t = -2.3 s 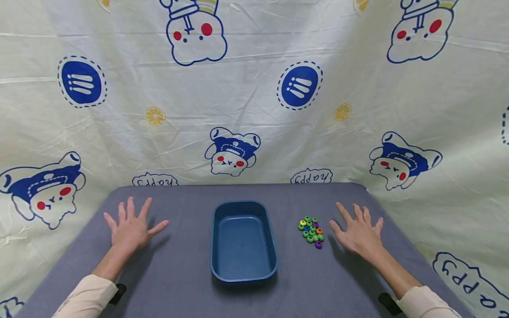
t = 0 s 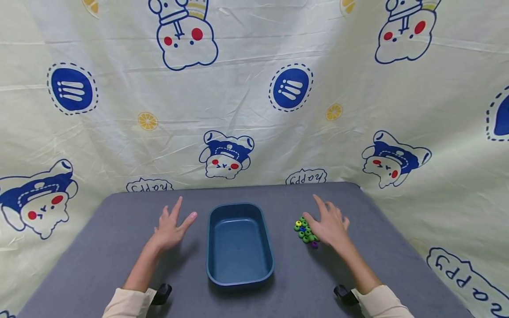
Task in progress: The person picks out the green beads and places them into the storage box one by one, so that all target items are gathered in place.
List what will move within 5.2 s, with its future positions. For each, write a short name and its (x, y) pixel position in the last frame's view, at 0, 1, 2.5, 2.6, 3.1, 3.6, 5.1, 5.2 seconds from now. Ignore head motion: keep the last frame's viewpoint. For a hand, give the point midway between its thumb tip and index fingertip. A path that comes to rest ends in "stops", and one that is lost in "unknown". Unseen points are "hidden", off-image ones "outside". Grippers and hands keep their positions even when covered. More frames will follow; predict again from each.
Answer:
green bead: (316, 237) (316, 237) (317, 237) (316, 237) (316, 237) (316, 238) (282, 222) (279, 221)
left hand: (198, 205) (218, 214) (221, 223) stops
right hand: (317, 203) (319, 219) (324, 236) (324, 236) (323, 238) (324, 238) (289, 223) (286, 221)

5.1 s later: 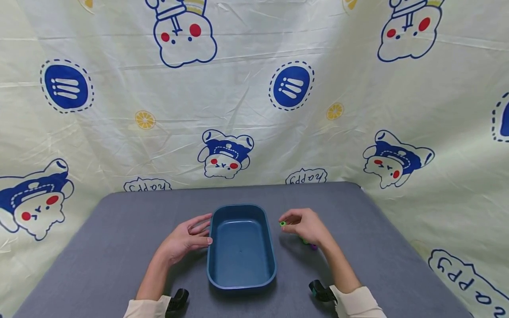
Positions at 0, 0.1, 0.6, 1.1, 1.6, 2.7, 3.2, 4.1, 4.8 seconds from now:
green bead: (282, 223) (279, 222) (259, 218) (255, 221) stops
right hand: (289, 224) (285, 222) (267, 218) (263, 221) (262, 223) (262, 224) (262, 224) (263, 222) (281, 213)

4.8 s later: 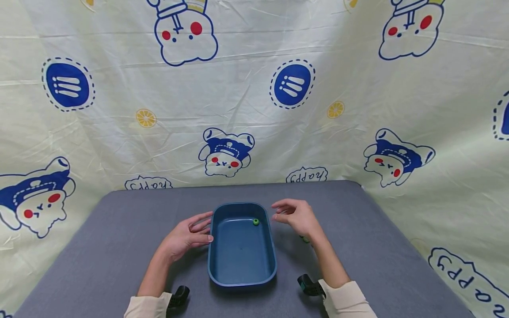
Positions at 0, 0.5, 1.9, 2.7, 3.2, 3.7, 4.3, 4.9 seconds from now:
green bead: (311, 219) (311, 219) (311, 219) (311, 219) (311, 219) (312, 218) (311, 215) (293, 206)
right hand: (282, 211) (300, 209) (318, 213) (318, 217) (318, 218) (318, 216) (318, 213) (302, 204)

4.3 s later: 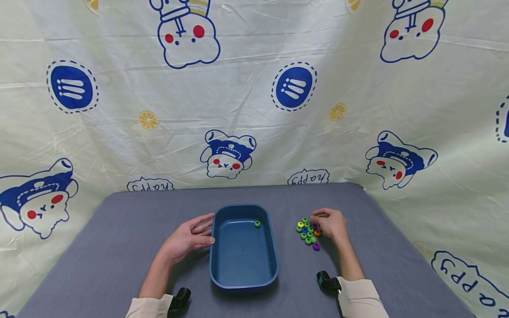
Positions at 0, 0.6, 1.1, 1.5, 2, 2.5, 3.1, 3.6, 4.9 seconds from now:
green bead: (313, 217) (295, 208) (278, 209) (268, 213) (258, 219) (257, 222) (257, 224) (256, 223) (260, 235)
right hand: (320, 216) (304, 206) (286, 208) (278, 211) (268, 217) (266, 221) stops

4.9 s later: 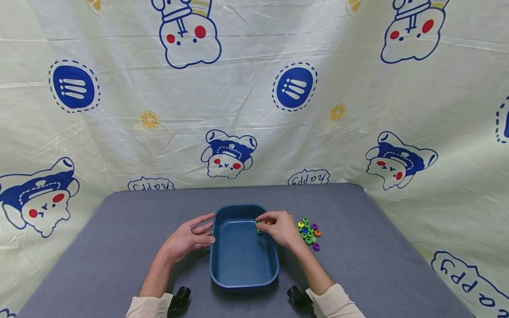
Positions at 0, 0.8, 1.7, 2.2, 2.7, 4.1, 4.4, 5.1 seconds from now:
right hand: (266, 222) (266, 222) (284, 210) (301, 205) (310, 206) (311, 218) stops

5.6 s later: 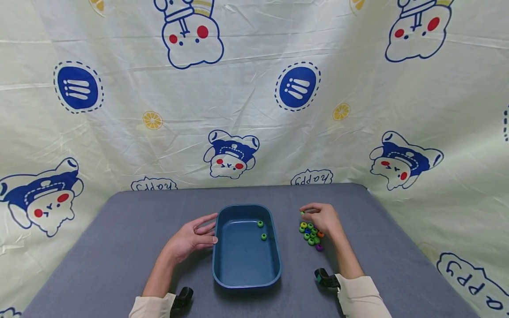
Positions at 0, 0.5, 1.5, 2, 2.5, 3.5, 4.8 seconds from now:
green bead: (302, 214) (296, 209) (272, 214) (261, 219) (257, 223) (257, 227) (256, 228)
right hand: (310, 213) (304, 208) (280, 212) (270, 218) (266, 222) (265, 227) (264, 227)

